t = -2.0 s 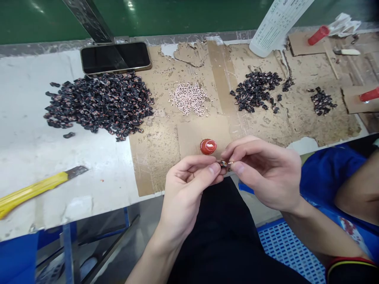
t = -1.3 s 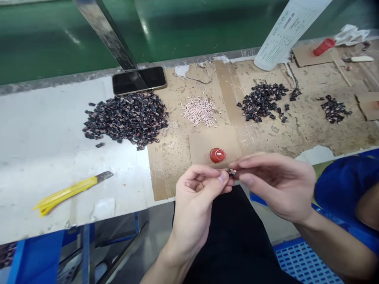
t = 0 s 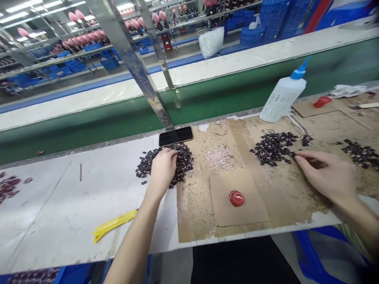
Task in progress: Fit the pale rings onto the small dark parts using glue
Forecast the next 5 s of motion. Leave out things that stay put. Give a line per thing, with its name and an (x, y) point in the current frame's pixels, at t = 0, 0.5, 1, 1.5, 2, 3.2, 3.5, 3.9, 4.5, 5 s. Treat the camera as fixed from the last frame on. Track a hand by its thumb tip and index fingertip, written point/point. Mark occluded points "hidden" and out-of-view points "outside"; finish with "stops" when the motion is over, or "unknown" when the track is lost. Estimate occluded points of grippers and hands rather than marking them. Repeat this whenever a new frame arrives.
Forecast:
small dark part: hidden hidden (193, 167) hidden hidden hidden (217, 201) (219, 202) (242, 211) (253, 221)
tiny pale ring: hidden hidden hidden (249, 189) (246, 192) (255, 205) (245, 201) (244, 201) (256, 211) (258, 221)
left hand: (176, 154)/(181, 152) (178, 155)/(177, 151) (195, 170)/(194, 164) (239, 198)/(247, 195) (241, 195)/(246, 196) (233, 212)/(238, 207) (218, 207)/(217, 196) (218, 206)/(220, 200) (242, 212)/(241, 204) (254, 222)/(249, 211)
right hand: (299, 157)/(296, 155) (219, 159)/(218, 160) unknown

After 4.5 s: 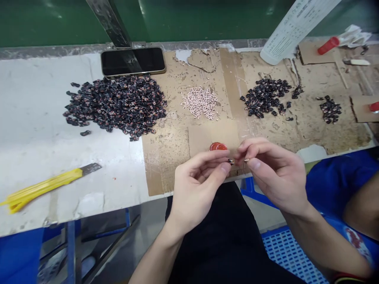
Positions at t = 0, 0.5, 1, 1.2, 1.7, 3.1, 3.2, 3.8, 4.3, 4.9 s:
small dark part: (230, 162) (243, 171) (239, 170) (239, 169) (242, 167) (274, 114) (276, 111) hidden hidden hidden
tiny pale ring: (246, 161) (249, 171) (242, 170) (241, 168) (244, 167) hidden hidden hidden hidden hidden
left hand: (229, 164)/(230, 155) (244, 173)/(239, 161) (240, 173)/(237, 163) (240, 171)/(238, 162) (243, 171)/(241, 165) (134, 101)/(137, 101) (134, 101)/(138, 102) (140, 113)/(134, 105) (174, 131)/(166, 118) (176, 129)/(167, 128)
right hand: (245, 160)/(246, 163) (249, 170)/(252, 172) (244, 172)/(246, 175) (243, 171)/(245, 174) (245, 169)/(246, 173) (281, 116)/(275, 116) (281, 114)/(276, 113) (203, 104)/(197, 105) (206, 100)/(200, 103) (209, 102)/(200, 109)

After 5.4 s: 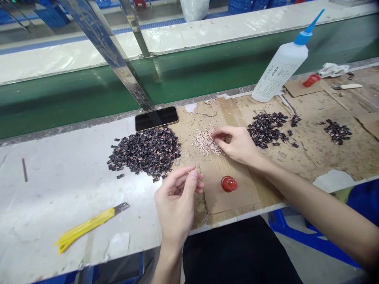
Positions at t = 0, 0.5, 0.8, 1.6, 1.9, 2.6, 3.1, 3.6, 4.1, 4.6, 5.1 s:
small dark part: hidden hidden hidden hidden hidden (228, 199) (213, 194) (211, 193) (212, 193) (251, 193) (259, 196)
tiny pale ring: hidden (222, 138) (251, 169) (256, 189) (251, 193) (249, 190) (239, 188) (239, 188) (238, 187) (268, 188) (267, 194)
left hand: (195, 171)/(194, 169) (214, 169)/(215, 164) (246, 179)/(252, 172) (257, 186)/(258, 196) (253, 191)/(254, 203) (236, 202)/(232, 194) (217, 197)/(218, 193) (215, 196)/(215, 192) (216, 196)/(215, 191) (248, 196)/(252, 191) (255, 197)/(256, 192)
right hand: (217, 139)/(210, 138) (221, 143)/(220, 137) (253, 171)/(256, 160) (256, 191)/(256, 189) (254, 197)/(253, 196) (251, 192)/(251, 193) (242, 189)/(240, 189) (242, 189)/(239, 189) (241, 189)/(238, 189) (266, 189)/(269, 193) (266, 194)/(271, 201)

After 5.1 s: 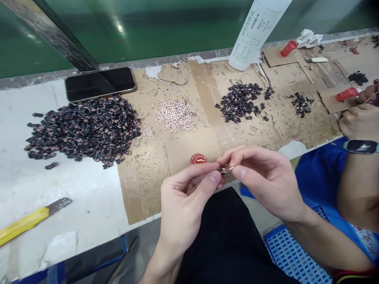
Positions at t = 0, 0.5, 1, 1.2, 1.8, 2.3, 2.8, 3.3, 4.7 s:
small dark part: (223, 171) (222, 170) (222, 172) (226, 173) (239, 133) (244, 118) hidden hidden hidden
left hand: (219, 173)/(220, 167) (218, 173)/(219, 167) (218, 175)/(219, 171) (219, 177)/(220, 175) (235, 182)/(207, 176) (129, 128)/(134, 128) (113, 123)/(110, 122) (100, 131)/(97, 123) (198, 164)/(209, 163)
right hand: (231, 168)/(234, 176) (226, 172)/(228, 174) (226, 177)/(228, 174) (224, 180)/(227, 166) (224, 181)/(221, 181) (248, 120)/(244, 120) (175, 117)/(171, 117) (180, 112)/(173, 117) (211, 164)/(216, 149)

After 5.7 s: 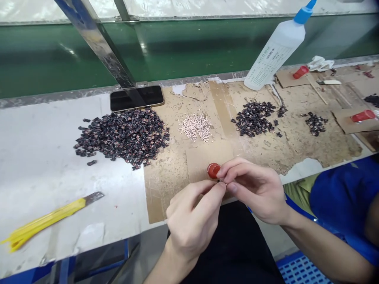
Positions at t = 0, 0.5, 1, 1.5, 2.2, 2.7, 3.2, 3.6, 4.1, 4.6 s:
small dark part: hidden hidden hidden hidden (231, 186) (232, 188) (232, 190) (234, 187) (238, 182) (257, 135)
tiny pale ring: (226, 185) (231, 174) (223, 173) (221, 173) (240, 185) (236, 188) (234, 190) (235, 186) hidden hidden
left hand: (214, 186)/(224, 188) (201, 184)/(204, 181) (195, 181)/(196, 178) (196, 182)/(198, 178) (227, 179)/(226, 182) (228, 182)/(227, 185) (228, 185)/(225, 185) (228, 181)/(225, 183) (241, 178)/(230, 179) (155, 126)/(162, 125)
right hand: (226, 186)/(226, 187) (233, 175)/(231, 176) (229, 175)/(224, 173) (227, 175)/(221, 173) (242, 187)/(241, 189) (238, 190)/(237, 189) (235, 192)/(235, 193) (235, 192)/(234, 181) (234, 188)/(237, 178) (260, 138)/(258, 137)

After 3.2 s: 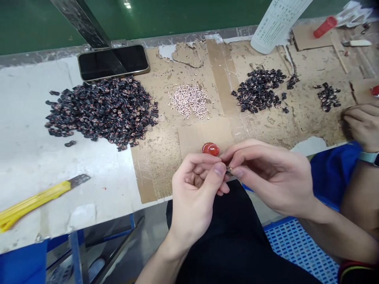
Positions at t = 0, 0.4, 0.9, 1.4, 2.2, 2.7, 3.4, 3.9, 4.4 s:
small dark part: (229, 170) (230, 167) (236, 161) (261, 110) hidden hidden hidden hidden hidden
small dark part: hidden hidden hidden hidden (146, 106) hidden hidden (211, 149) (213, 159)
tiny pale ring: hidden hidden hidden hidden hidden (207, 93) (230, 135) (234, 154) (229, 164)
left hand: (223, 164)/(220, 165) (224, 160)/(220, 163) (239, 156)/(226, 158) (138, 98)/(148, 97) (147, 110)/(149, 99) (170, 131)/(176, 126) (215, 147)/(234, 141) (220, 160)/(234, 160) (222, 166)/(229, 167)
right hand: (232, 172)/(232, 174) (231, 172)/(231, 160) (231, 168)/(234, 156) (265, 113)/(263, 112) (193, 100)/(187, 106) (204, 95)/(206, 91) (233, 141)/(236, 124) (232, 155)/(236, 157) (229, 162)/(229, 165)

